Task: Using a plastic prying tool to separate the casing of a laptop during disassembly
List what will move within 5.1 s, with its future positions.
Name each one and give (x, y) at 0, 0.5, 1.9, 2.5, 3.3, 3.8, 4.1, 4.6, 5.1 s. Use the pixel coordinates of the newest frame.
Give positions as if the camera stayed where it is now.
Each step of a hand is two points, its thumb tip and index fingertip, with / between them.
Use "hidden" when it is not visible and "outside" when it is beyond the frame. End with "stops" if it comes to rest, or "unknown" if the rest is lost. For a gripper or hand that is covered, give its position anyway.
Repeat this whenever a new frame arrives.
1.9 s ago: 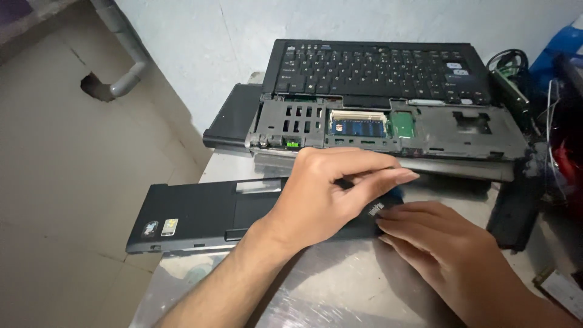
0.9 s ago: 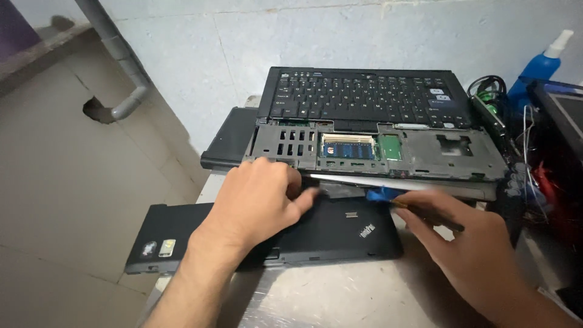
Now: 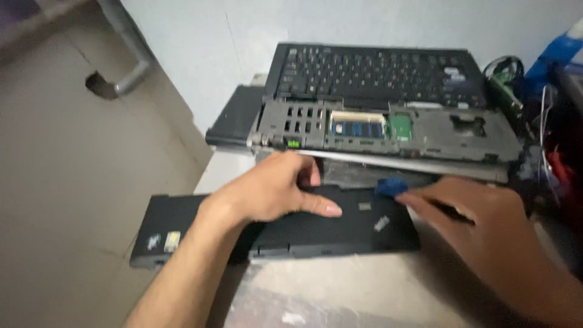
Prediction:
small brush with blue bristles and black handle: (426, 202) (424, 197) (424, 192) (421, 190) (422, 186) (425, 189) (435, 200) (432, 190) (404, 192)
right hand: (407, 207)/(407, 201) (404, 197)/(409, 202) (403, 190)/(408, 198) (397, 186)/(412, 208) (400, 177)/(416, 205) (402, 177)/(428, 206) (408, 179)/(408, 208) (405, 167)/(425, 214) (376, 184)/(392, 205)

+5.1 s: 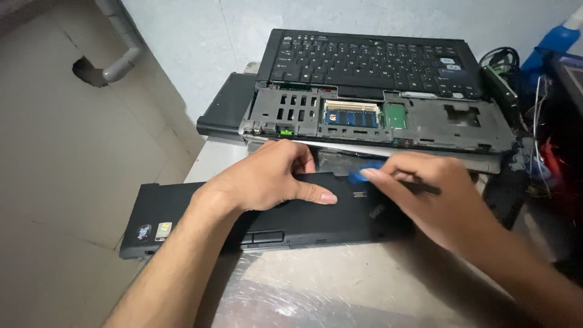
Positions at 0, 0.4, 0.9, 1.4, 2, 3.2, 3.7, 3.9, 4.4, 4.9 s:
small brush with blue bristles and black handle: (395, 183) (384, 176) (383, 173) (392, 176) (382, 185) (374, 185) (397, 184) (373, 185) (374, 185) (400, 181)
right hand: (368, 175)/(384, 196) (359, 166)/(364, 195) (366, 157)/(388, 186) (372, 170)/(391, 192) (360, 193)/(355, 193) (355, 192)/(341, 163) (382, 192)/(371, 187) (356, 199)/(342, 188) (357, 199)/(342, 187) (387, 189)/(377, 182)

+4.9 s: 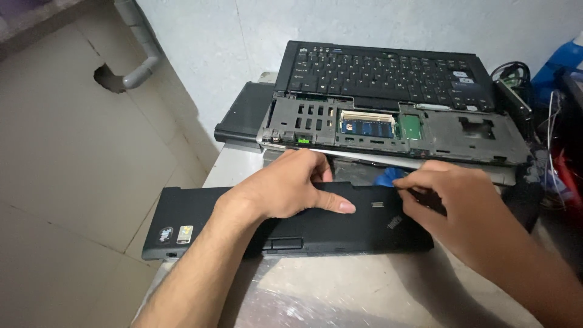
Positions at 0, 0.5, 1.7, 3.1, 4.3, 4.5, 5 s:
small brush with blue bristles and black handle: (415, 190) (428, 201) (434, 204) (441, 185) (429, 189) (425, 189) (439, 187)
right hand: (403, 198)/(392, 191) (411, 213)/(410, 218) (412, 210)/(405, 212) (417, 167)/(443, 209) (404, 173)/(436, 201) (400, 175)/(426, 200) (411, 169)/(426, 207)

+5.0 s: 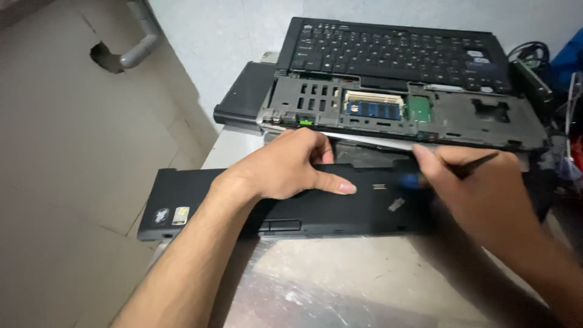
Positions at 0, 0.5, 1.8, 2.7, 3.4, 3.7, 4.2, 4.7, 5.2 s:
small brush with blue bristles and black handle: (449, 170) (446, 177) (442, 168) (450, 190) (442, 183) (432, 172) (422, 199) (432, 181) (413, 182)
right hand: (420, 152)/(435, 191) (412, 157)/(428, 196) (423, 153)/(425, 163) (416, 169)/(451, 214) (416, 156)/(434, 201) (400, 167)/(418, 185) (388, 184)/(394, 221) (400, 162)/(413, 209) (377, 177)/(408, 199)

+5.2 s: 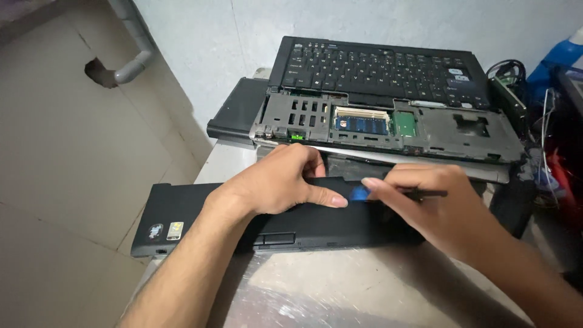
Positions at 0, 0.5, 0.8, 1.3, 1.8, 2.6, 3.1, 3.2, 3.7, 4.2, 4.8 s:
small brush with blue bristles and black handle: (399, 193) (389, 186) (388, 188) (394, 189) (400, 182) (419, 194) (432, 184) (431, 181) (435, 175) (445, 171) (440, 174)
right hand: (364, 189)/(395, 210) (364, 177)/(390, 198) (358, 179)/(373, 202) (367, 177)/(391, 203) (376, 170)/(400, 191) (391, 175)/(436, 205) (401, 162)/(447, 194) (400, 160)/(442, 192) (408, 150)/(418, 196) (420, 142)/(416, 184) (410, 151)/(417, 193)

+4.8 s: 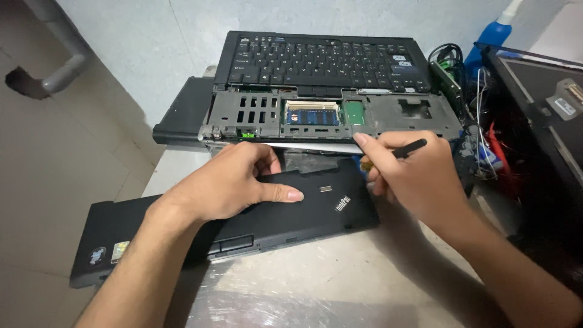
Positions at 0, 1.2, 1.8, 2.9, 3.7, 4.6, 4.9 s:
black ThinkPad palm rest panel: (226, 218) (230, 219) (233, 218) (246, 216) (233, 217) (238, 217) (239, 218)
small brush with blue bristles and black handle: (387, 158) (368, 203) (363, 177) (357, 167) (355, 179) (348, 180) (376, 172)
left hand: (302, 198)/(269, 183) (304, 196)/(266, 179) (303, 199)/(267, 180) (311, 202)/(267, 185) stops
right hand: (358, 138)/(368, 178) (327, 199)/(371, 234) (335, 179)/(339, 186) (348, 158)/(349, 169) (338, 183)/(342, 187) (341, 184)/(339, 184) (371, 166)/(379, 182)

